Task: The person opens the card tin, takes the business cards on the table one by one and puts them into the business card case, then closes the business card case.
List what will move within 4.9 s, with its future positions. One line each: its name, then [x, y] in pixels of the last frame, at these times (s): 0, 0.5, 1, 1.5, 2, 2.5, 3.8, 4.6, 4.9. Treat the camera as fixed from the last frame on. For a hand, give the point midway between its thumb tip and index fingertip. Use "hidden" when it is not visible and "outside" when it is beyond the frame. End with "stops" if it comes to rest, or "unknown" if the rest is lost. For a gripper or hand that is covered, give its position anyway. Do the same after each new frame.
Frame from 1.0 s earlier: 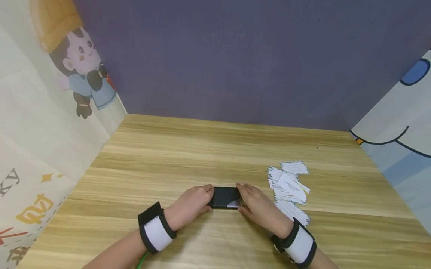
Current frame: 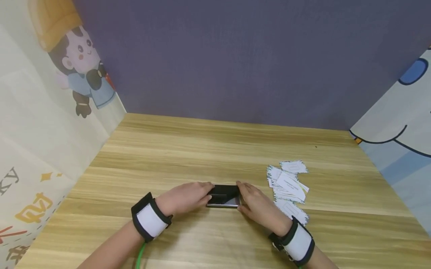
black and silver business card case: [224, 196] [223, 192] [223, 189] [223, 187] [224, 187] hidden hidden hidden hidden
white business card with yellow accent: [290, 185] [290, 185] [290, 185] [290, 185] [290, 185] [290, 185] [287, 183] [270, 179] [256, 179]
left hand: [214, 195] [213, 180] [214, 171] [214, 172] [214, 184] unknown
right hand: [240, 196] [240, 193] [239, 196] [239, 200] [242, 197] [280, 190] [302, 184] [284, 177] [269, 175]

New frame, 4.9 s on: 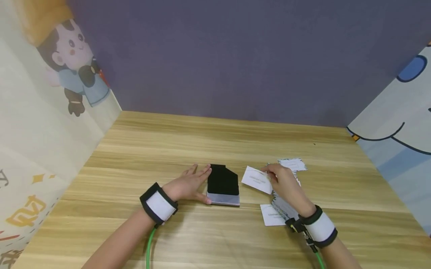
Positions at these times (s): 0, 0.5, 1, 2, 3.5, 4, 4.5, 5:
white business card with yellow accent: [257, 180] [246, 180] [235, 170] [223, 180] [221, 191] stops
right hand: [269, 174] [256, 172] [245, 162] [231, 172] [228, 189] [243, 177] [271, 169] [286, 173]

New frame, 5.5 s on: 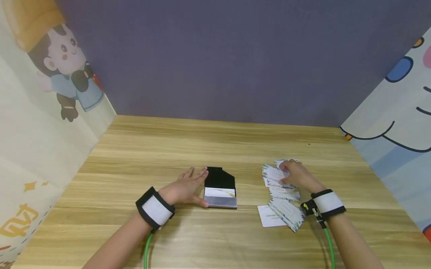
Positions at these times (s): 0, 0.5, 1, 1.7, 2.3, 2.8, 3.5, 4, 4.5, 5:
leaf-bordered business card: [277, 175] [276, 173] [276, 170] [249, 170] [228, 174] [220, 178] [220, 188] [219, 191] stops
right hand: [282, 176] [283, 173] [285, 164] [256, 163] [236, 166] [227, 171] [225, 182] [225, 188] [224, 191] [236, 183]

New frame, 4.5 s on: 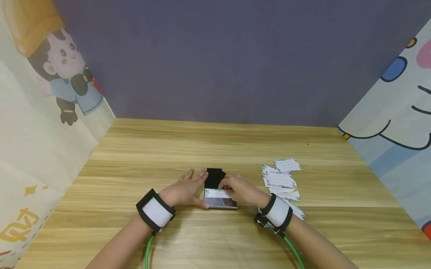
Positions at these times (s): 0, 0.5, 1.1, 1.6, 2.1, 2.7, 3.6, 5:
leaf-bordered business card: [281, 179] [281, 179] [275, 179] [276, 180] [276, 181] [276, 181] [271, 181] [230, 179]
right hand: [224, 191] [236, 183] [274, 176] [280, 179] [280, 182] [281, 183] [274, 174] [232, 172]

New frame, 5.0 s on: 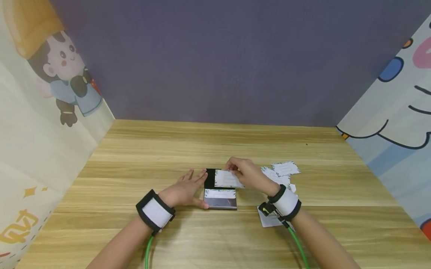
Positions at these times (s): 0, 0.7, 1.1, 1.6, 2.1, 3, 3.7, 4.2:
leaf-bordered business card: [229, 179] [221, 184] [220, 189] [218, 192] stops
right hand: [231, 172] [223, 177] [221, 181] [222, 188] [222, 192] [238, 183] [275, 170] [285, 168]

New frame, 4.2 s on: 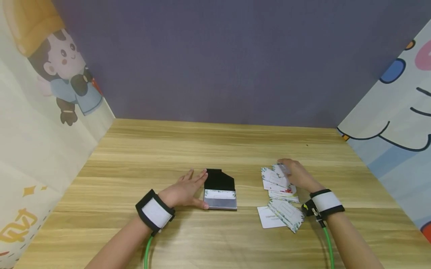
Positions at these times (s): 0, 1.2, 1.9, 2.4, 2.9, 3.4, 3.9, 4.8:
leaf-bordered business card: [281, 170] [281, 173] [277, 172] [258, 171] [235, 176] [222, 179] [220, 188] [217, 194]
right hand: [286, 169] [283, 174] [282, 164] [261, 163] [238, 168] [225, 172] [221, 181] [220, 193]

